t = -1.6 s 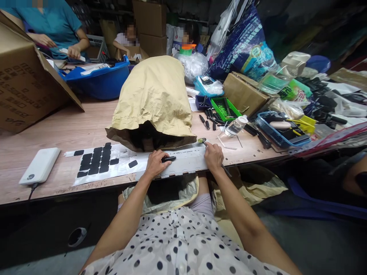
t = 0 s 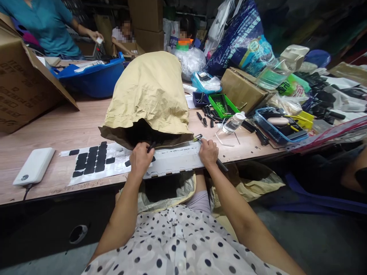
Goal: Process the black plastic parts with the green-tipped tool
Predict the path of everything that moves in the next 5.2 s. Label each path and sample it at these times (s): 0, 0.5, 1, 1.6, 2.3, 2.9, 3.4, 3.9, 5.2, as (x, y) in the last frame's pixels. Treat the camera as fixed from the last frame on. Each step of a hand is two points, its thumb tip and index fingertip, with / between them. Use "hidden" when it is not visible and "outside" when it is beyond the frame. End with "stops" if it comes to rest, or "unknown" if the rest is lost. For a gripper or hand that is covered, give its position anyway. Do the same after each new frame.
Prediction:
small green-tipped hammer: (212, 154) (212, 154) (188, 164) (181, 170) (213, 153) (213, 154) (213, 154) (213, 154) (197, 157)
black plastic part: (150, 147) (164, 159) (164, 159) (163, 160) (166, 161) hidden hidden hidden hidden
left hand: (152, 149)/(150, 149) (165, 160)/(165, 158) (165, 160)/(166, 158) (165, 160)/(166, 158) (168, 163)/(168, 161) (173, 179)/(174, 182) (150, 141)/(148, 141) (164, 160)/(164, 156) (164, 161)/(164, 158)
right hand: (202, 145)/(200, 141) (203, 145)/(201, 140) (183, 158)/(177, 151) (176, 163)/(169, 157) (204, 146)/(201, 141) (204, 146)/(201, 142) (202, 146)/(201, 141) (204, 145)/(202, 141) (194, 151)/(189, 144)

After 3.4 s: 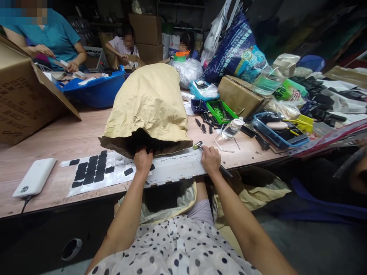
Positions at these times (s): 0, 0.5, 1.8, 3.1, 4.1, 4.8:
small green-tipped hammer: (213, 160) (214, 161) (196, 164) (212, 159) (206, 152) (206, 152)
left hand: (150, 149)/(148, 148) (164, 167)/(164, 164) (164, 169)/(165, 166) (159, 159)/(160, 153) (140, 121)/(134, 114) (128, 132)/(128, 130)
right hand: (203, 152)/(201, 147) (205, 151)/(202, 147) (194, 158)/(189, 151) (196, 144)/(197, 138) (167, 121)/(167, 113) (180, 108)/(180, 107)

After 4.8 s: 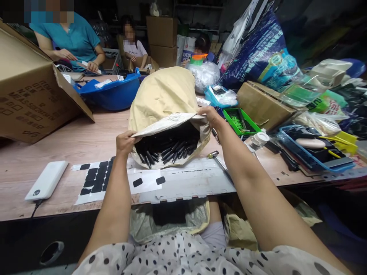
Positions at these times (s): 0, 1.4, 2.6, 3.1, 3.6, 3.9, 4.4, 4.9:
small green-tipped hammer: (225, 171) (225, 171) (225, 171) (225, 171) (225, 171) (225, 171) (229, 175) (219, 188)
black plastic part: hidden (179, 154) (179, 154) (179, 154) (179, 154) (179, 154) (179, 163) (173, 183)
left hand: (140, 137)/(140, 135) (132, 141)/(125, 135) (136, 148)/(128, 147) (137, 159)/(136, 158) (170, 173)/(173, 171) (170, 173)/(173, 171) (175, 163)/(177, 162) (173, 180)/(172, 176)
right hand: (195, 114)/(196, 114) (210, 132)/(207, 124) (199, 140)/(204, 134) (203, 152)/(205, 149) (187, 165)/(190, 168) (188, 165)/(187, 165) (217, 164)/(218, 161) (213, 180)/(209, 176)

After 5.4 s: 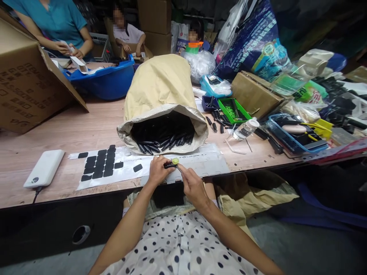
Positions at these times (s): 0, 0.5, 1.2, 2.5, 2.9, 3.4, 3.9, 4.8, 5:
small green-tipped hammer: (189, 178) (192, 179) (212, 165) (211, 164) (211, 165) (211, 165) (190, 176) (212, 162) (211, 159)
black plastic part: (170, 164) (170, 166) (183, 185) hidden hidden hidden hidden hidden hidden
black plastic part: hidden hidden hidden (152, 149) (150, 150) (171, 161) stops
left hand: (172, 168)/(171, 165) (172, 168)/(172, 166) (178, 185)/(179, 183) (148, 148)/(151, 146) (149, 151)/(151, 149) (171, 163)/(171, 159) (173, 162)/(173, 162) (172, 164)/(172, 161) (171, 160)/(172, 160)
right hand: (183, 175)/(175, 164) (188, 173)/(181, 163) (201, 158)/(197, 153) (200, 158)/(197, 154) (200, 158)/(197, 154) (200, 156)/(197, 154) (184, 170)/(177, 160) (200, 154)/(195, 149) (200, 153)/(196, 149)

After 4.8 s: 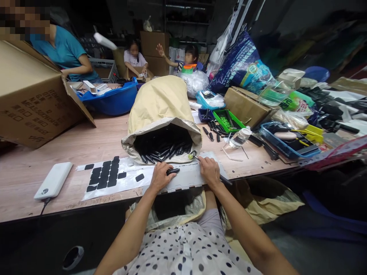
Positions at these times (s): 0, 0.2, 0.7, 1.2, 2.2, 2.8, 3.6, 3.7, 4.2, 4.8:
small green-tipped hammer: (211, 170) (210, 167) (210, 168) (211, 168) (210, 167) (209, 168) (202, 170) (196, 174) (195, 181) (194, 182)
black plastic part: hidden hidden hidden hidden (157, 158) (169, 170) stops
left hand: (174, 173)/(173, 170) (173, 169)/(173, 169) (176, 214)/(176, 214) (179, 217)/(181, 218) (157, 162)/(158, 160) (170, 172)/(170, 170) (172, 170)/(172, 170) stops
right hand: (200, 162)/(195, 157) (200, 161)/(196, 158) (199, 162)/(197, 160) (200, 162)/(198, 160) (199, 162)/(197, 160) (199, 162)/(197, 161) (195, 164)/(190, 158) (190, 169)/(184, 161) (188, 177)/(180, 169) (187, 179)/(179, 170)

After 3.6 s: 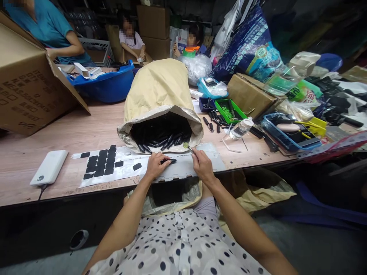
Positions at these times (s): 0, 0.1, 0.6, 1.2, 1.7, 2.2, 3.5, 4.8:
small green-tipped hammer: (200, 160) (193, 164) (192, 171) (190, 172) (190, 172) (190, 173) (210, 160) (209, 160)
left hand: (169, 161)/(170, 160) (170, 161)/(170, 161) (170, 162)/(171, 161) (171, 163)/(171, 162) (171, 165)/(172, 162) (171, 164)/(172, 162) (172, 166)/(172, 164) (150, 148)/(148, 152)
right hand: (193, 155)/(188, 148) (187, 159)/(181, 151) (185, 167)/(177, 159) (184, 169)/(176, 161) (182, 167)/(175, 159) (182, 170)/(174, 161) (200, 154)/(196, 151) (199, 155)/(196, 152)

